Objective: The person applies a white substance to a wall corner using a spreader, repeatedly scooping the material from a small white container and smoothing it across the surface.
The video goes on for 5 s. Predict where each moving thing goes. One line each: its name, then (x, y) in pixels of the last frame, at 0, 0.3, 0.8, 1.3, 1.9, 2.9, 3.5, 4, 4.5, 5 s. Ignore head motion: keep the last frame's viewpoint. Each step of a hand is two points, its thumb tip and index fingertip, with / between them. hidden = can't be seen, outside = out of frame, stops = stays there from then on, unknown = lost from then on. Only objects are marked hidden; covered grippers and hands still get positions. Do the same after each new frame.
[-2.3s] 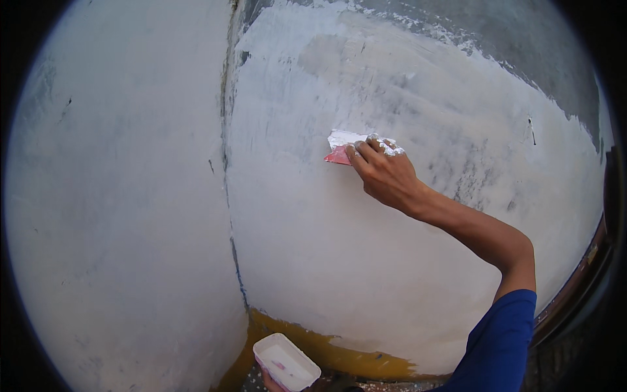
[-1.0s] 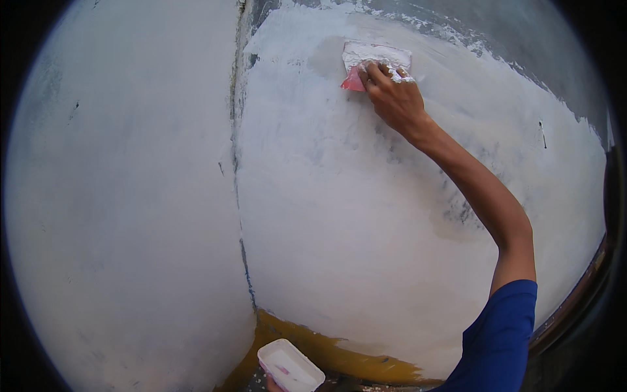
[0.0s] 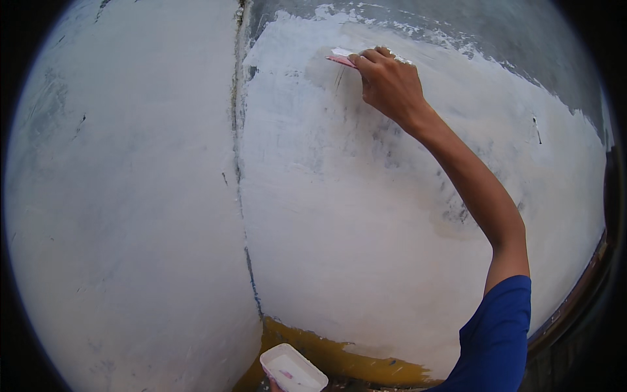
pink plastic putty spreader: (367, 61) (345, 123) (348, 138) (340, 114) (401, 51) (433, 51) (389, 31) (394, 92) (371, 133) (415, 102)
right hand: (371, 74)/(358, 65) (353, 133)/(349, 135) (354, 143)/(341, 136) (346, 125)/(336, 118) (403, 60)/(391, 45) (431, 57)/(422, 43) (391, 40)/(378, 26) (392, 104)/(380, 89) (371, 148)/(358, 130) (411, 114)/(399, 95)

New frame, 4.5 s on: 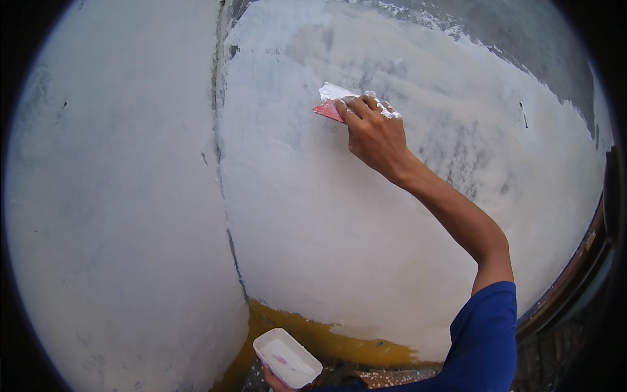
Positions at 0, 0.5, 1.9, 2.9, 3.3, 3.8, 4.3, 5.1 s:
pink plastic putty spreader: (357, 109) (403, 79) (352, 162) (363, 147) (404, 74) (383, 67) (340, 143) (325, 108)
right hand: (357, 124)/(343, 105) (398, 91)/(386, 72) (359, 175)/(339, 155) (369, 169)/(349, 144) (406, 90)/(390, 69) (383, 82)/(366, 60) (346, 164)/(324, 144) (335, 124)/(312, 108)

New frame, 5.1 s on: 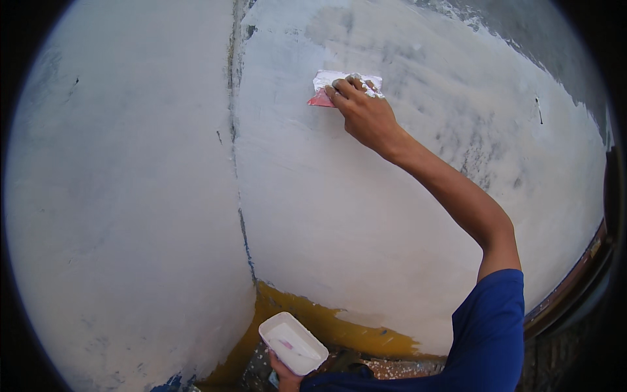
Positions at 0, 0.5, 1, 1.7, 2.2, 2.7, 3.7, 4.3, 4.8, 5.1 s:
pink plastic putty spreader: (345, 90) (378, 75) (416, 36) (415, 7) (364, 2) (340, 55) (333, 98) (376, 20) (342, 122) (391, 12)
right hand: (354, 106)/(331, 89) (380, 99)/(365, 72) (418, 52)/(405, 27) (416, 16)/(403, 5) (370, 11)/(355, 0) (344, 68)/(324, 53) (339, 109)/(321, 97) (377, 28)/(358, 9) (346, 132)/(329, 121) (397, 24)/(381, 8)

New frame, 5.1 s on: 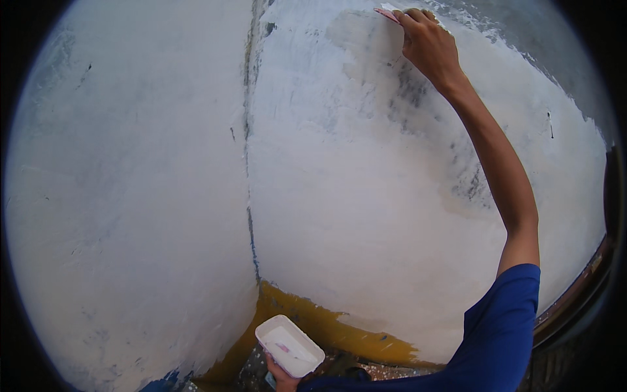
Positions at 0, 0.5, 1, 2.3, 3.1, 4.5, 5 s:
pink plastic putty spreader: (405, 18) (412, 24) (396, 88) (352, 62) (354, 63) (370, 5) (318, 123)
right hand: (410, 30)/(395, 13) (410, 34)/(392, 18) (396, 102)/(381, 84) (354, 78)/(338, 61) (354, 77)/(339, 63) (373, 15)/(359, 1) (325, 132)/(307, 120)

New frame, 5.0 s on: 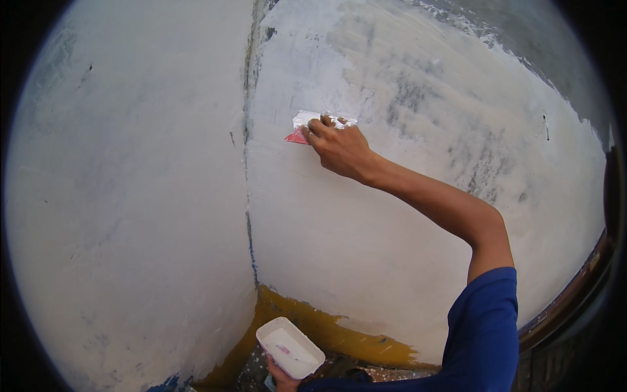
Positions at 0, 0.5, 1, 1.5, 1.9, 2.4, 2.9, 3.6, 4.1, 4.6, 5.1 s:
pink plastic putty spreader: (321, 128) (421, 28) (297, 275) (284, 333) (285, 341) (281, 341) (288, 343) (316, 338) (327, 242) outside outside
small white rectangular container: (290, 348) (290, 347) (283, 344) (272, 344) (276, 343) (283, 341) (289, 341) (286, 339) (282, 338) (269, 348) (264, 351)
left hand: (265, 354)/(280, 339) (265, 352)/(279, 337) (256, 350)/(272, 332) (245, 350)/(258, 332) (251, 351)/(263, 333) (260, 350)/(273, 332) (263, 348)/(275, 332) (264, 344)/(275, 330) (259, 340)/(274, 326) (248, 354)/(263, 337) (242, 357)/(260, 342)
right hand: (328, 137)/(310, 125) (423, 37)/(411, 22) (298, 279)/(289, 270) (294, 336)/(290, 325) (296, 344)/(289, 333) (291, 344)/(290, 337) (294, 338)/(293, 332) (320, 328)/(310, 329) (341, 237)/(336, 226) outside outside

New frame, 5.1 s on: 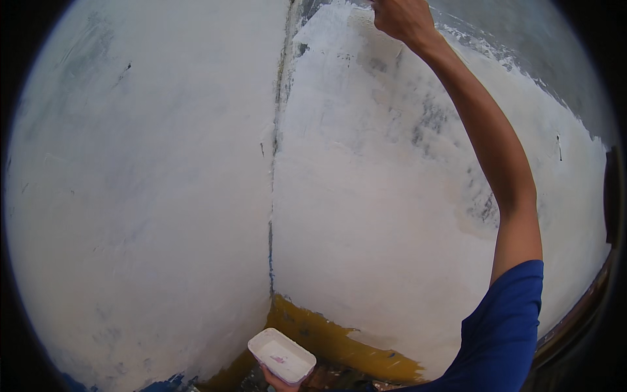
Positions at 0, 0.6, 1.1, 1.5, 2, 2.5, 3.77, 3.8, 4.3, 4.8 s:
pink plastic putty spreader: (375, 3) (359, 69) (376, 19) (350, 128) (355, 103) (352, 148) (375, 39) (378, 19) (331, 101) (347, 59)
right hand: (382, 10)/(381, 12) (354, 90)/(355, 86) (381, 27)/(380, 28) (355, 142)/(346, 128) (361, 116)/(349, 104) (352, 159)/(348, 152) (374, 48)/(361, 40) (381, 25)/(370, 17) (338, 110)/(325, 105) (353, 69)/(340, 65)

